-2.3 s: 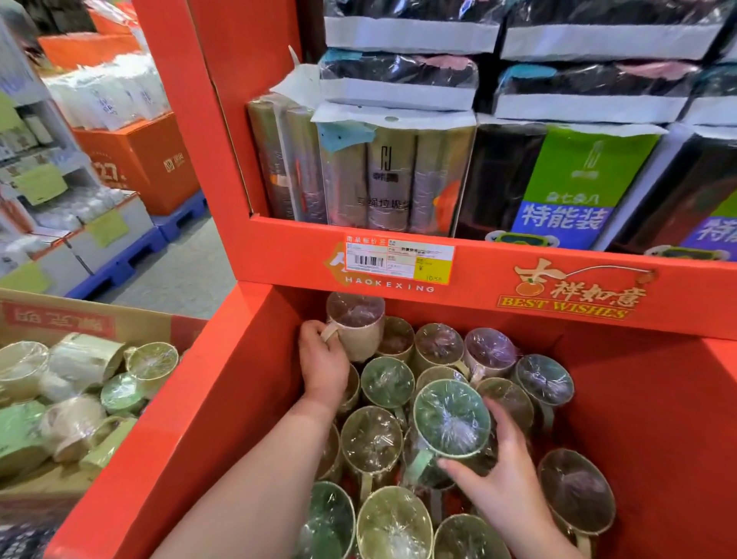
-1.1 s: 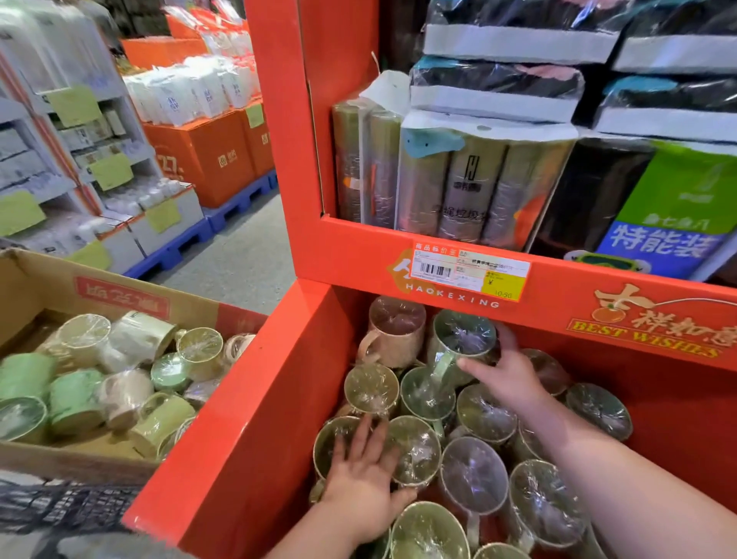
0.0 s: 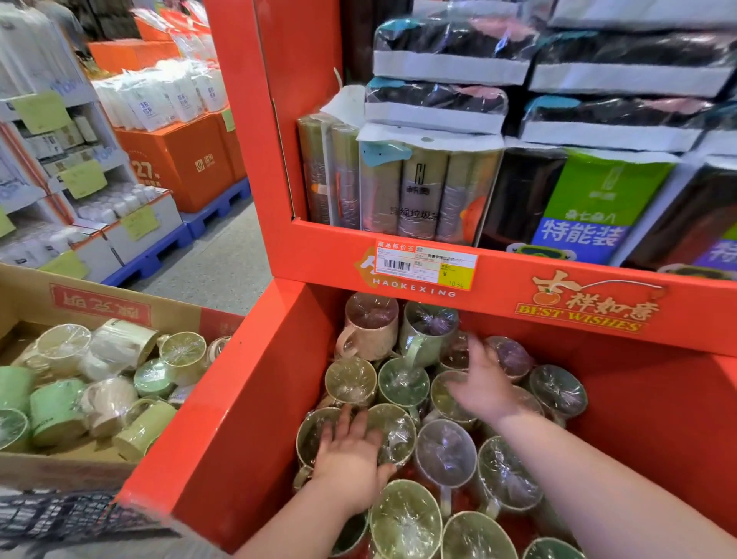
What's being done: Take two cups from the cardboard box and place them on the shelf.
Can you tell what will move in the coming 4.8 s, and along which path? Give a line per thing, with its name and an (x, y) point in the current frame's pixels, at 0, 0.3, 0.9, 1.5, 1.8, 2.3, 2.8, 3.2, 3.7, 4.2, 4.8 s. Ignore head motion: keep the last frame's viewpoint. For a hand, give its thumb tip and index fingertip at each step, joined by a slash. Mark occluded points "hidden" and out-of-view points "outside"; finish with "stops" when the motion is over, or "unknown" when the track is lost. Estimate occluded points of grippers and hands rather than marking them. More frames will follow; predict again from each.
pale pink lettered mug: hidden hidden (203, 427) (203, 427) (203, 427) (203, 427) (203, 427) (203, 427) (203, 427) (193, 433) (180, 429)
left hand: (391, 461)/(380, 419) (400, 478)/(388, 435) outside/(362, 520) outside outside outside outside/(3, 460) (56, 425)/(73, 414) (103, 429)/(116, 424) (135, 394)/(150, 388) (157, 353)/(179, 335)
right hand: (445, 383)/(466, 329) (456, 450)/(451, 435) (426, 553)/(418, 508) outside outside outside (130, 442)/(132, 440) (153, 435)/(161, 432) (167, 429)/(186, 421) (198, 427)/(214, 427) (187, 426)/(192, 429)

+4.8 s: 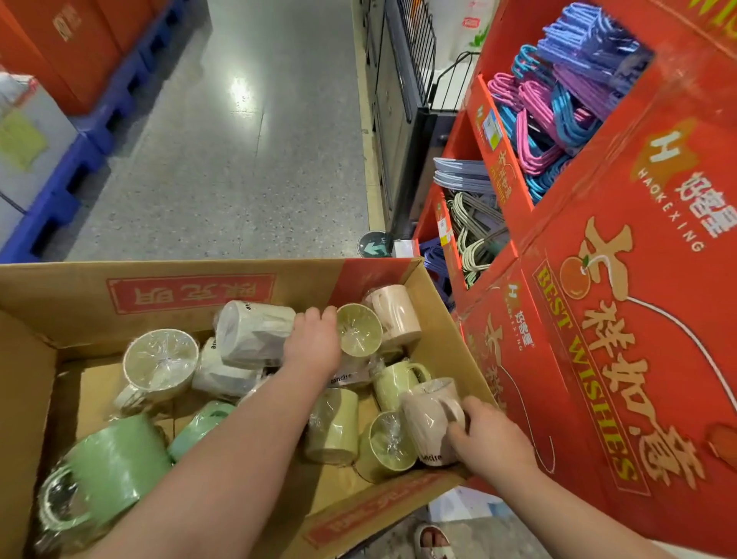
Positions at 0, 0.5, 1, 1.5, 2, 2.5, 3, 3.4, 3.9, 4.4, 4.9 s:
pale pink lettered mug: (432, 421) (431, 414) (480, 443) outside outside outside outside outside outside outside outside
olive yellow mug: (355, 332) (361, 378) (396, 439) outside outside outside outside outside outside outside outside
left hand: (321, 337)/(327, 304) (346, 357)/(337, 362) (373, 428)/(368, 419) outside outside outside outside outside outside outside outside
right hand: (451, 417)/(460, 419) (458, 415)/(465, 418) (509, 450)/(529, 476) outside outside outside outside outside outside outside outside

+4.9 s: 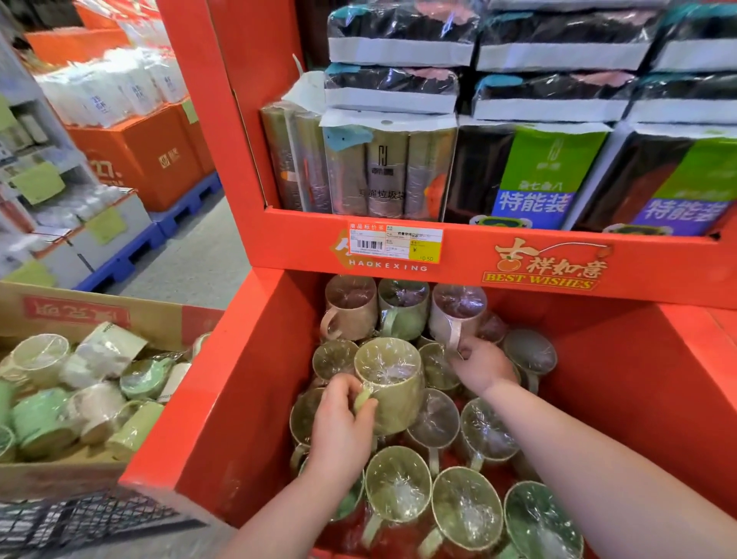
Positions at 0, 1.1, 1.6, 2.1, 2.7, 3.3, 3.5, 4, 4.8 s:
olive yellow mug: (389, 383) (521, 350) (512, 320) (511, 318) (512, 316) (517, 320) (517, 320) (517, 320) hidden
left hand: (370, 396)/(366, 394) (421, 462)/(408, 407) (417, 463)/(402, 405) (416, 459)/(402, 407) (415, 458)/(401, 408) (387, 502)/(376, 445) outside/(346, 498) outside outside
right hand: (446, 353)/(450, 349) (503, 364)/(541, 314) (509, 336)/(510, 336) (511, 335)/(517, 334) (505, 334)/(516, 290) (474, 415)/(467, 396) (441, 483)/(435, 458) outside outside

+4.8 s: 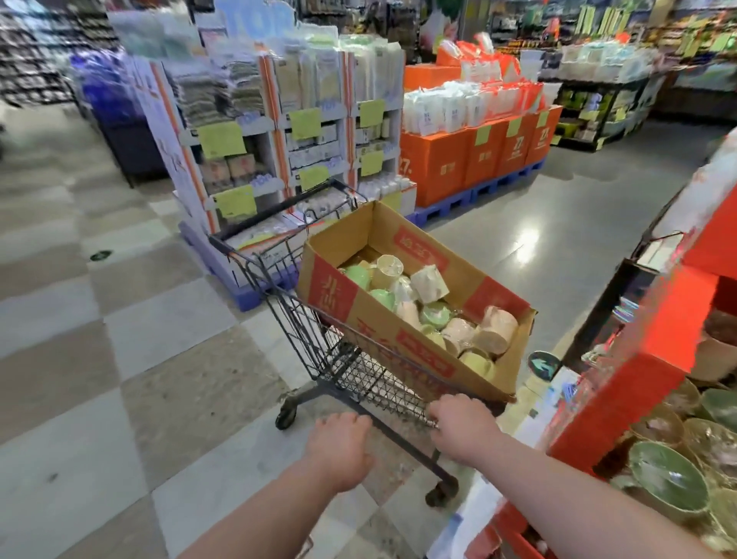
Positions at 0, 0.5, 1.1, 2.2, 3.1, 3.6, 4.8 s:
olive yellow mug: (433, 338) (433, 338) (433, 338) (428, 334) (426, 335) (433, 306) (446, 343)
olive lettered mug: (448, 365) (448, 365) (448, 365) (448, 365) (444, 353) (464, 322) (473, 373)
left hand: (371, 448)/(368, 416) (394, 356)/(389, 338) (417, 315)/(419, 304) (423, 326)/(422, 327) (427, 322)/(422, 323) (426, 297)/(426, 295) (433, 327)/(439, 322)
right hand: (436, 421)/(432, 417) (436, 339)/(431, 339) (459, 324)/(456, 324) (462, 387)/(463, 391) (460, 366)/(462, 362) (474, 326)/(479, 331) (489, 378)/(493, 384)

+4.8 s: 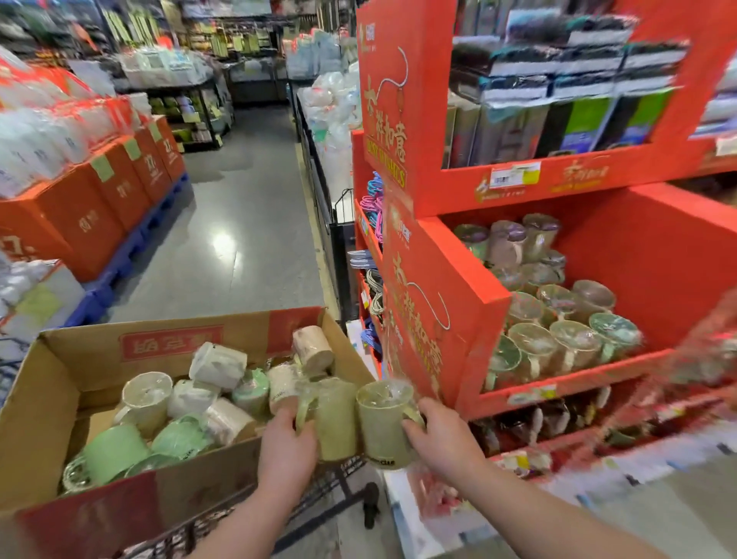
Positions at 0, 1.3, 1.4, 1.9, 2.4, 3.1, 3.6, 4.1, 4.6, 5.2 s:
olive yellow mug: (330, 418) (572, 357) (563, 343) (527, 319) (498, 301) (493, 318) (492, 320) (496, 318) (506, 308) (510, 276)
olive lettered mug: (387, 422) (643, 373) (630, 355) (575, 304) (518, 271) (457, 275) (457, 278) (445, 279) stops
left hand: (308, 419)/(303, 405) (552, 355)/(550, 351) (546, 342)/(543, 338) (515, 326)/(511, 323) (491, 318)/(490, 316) (491, 341)/(492, 348) (489, 342)/(491, 350) (490, 341)/(496, 346) (496, 328)/(502, 335) (509, 300)/(491, 292)
right hand: (402, 412)/(406, 411) (670, 375)/(681, 389) (658, 356)/(666, 369) (597, 304)/(603, 314) (535, 270)/(548, 273) (472, 282)/(474, 281) (486, 270)/(464, 253) (460, 276)/(461, 266) (476, 272)/(463, 257) (515, 284)/(495, 249)

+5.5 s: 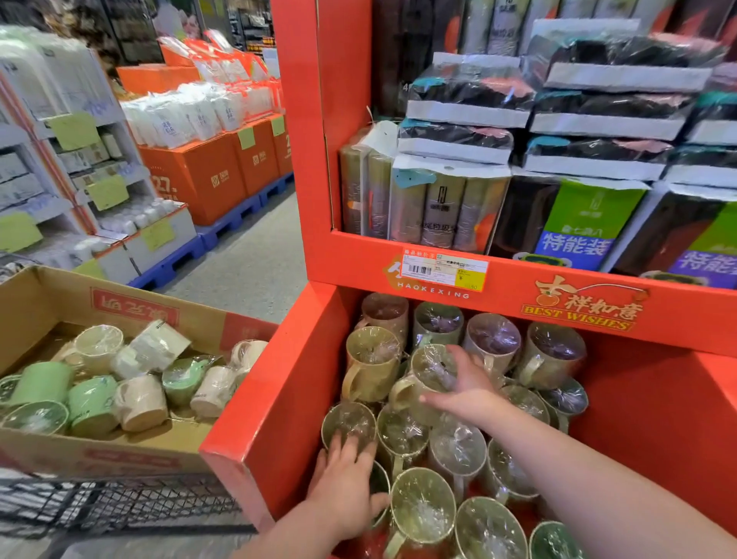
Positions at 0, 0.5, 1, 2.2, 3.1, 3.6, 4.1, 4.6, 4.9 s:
left hand: (390, 487)/(372, 428) (386, 491)/(370, 432) (385, 488)/(371, 433) outside/(325, 533) outside outside (12, 512)/(21, 479) (69, 414)/(77, 400) (74, 388)/(84, 375)
right hand: (415, 396)/(444, 341) (412, 388)/(434, 333) (415, 390)/(431, 339) (363, 549)/(361, 513) outside outside (86, 439)/(94, 430) (130, 393)/(138, 393) (131, 386)/(141, 386)

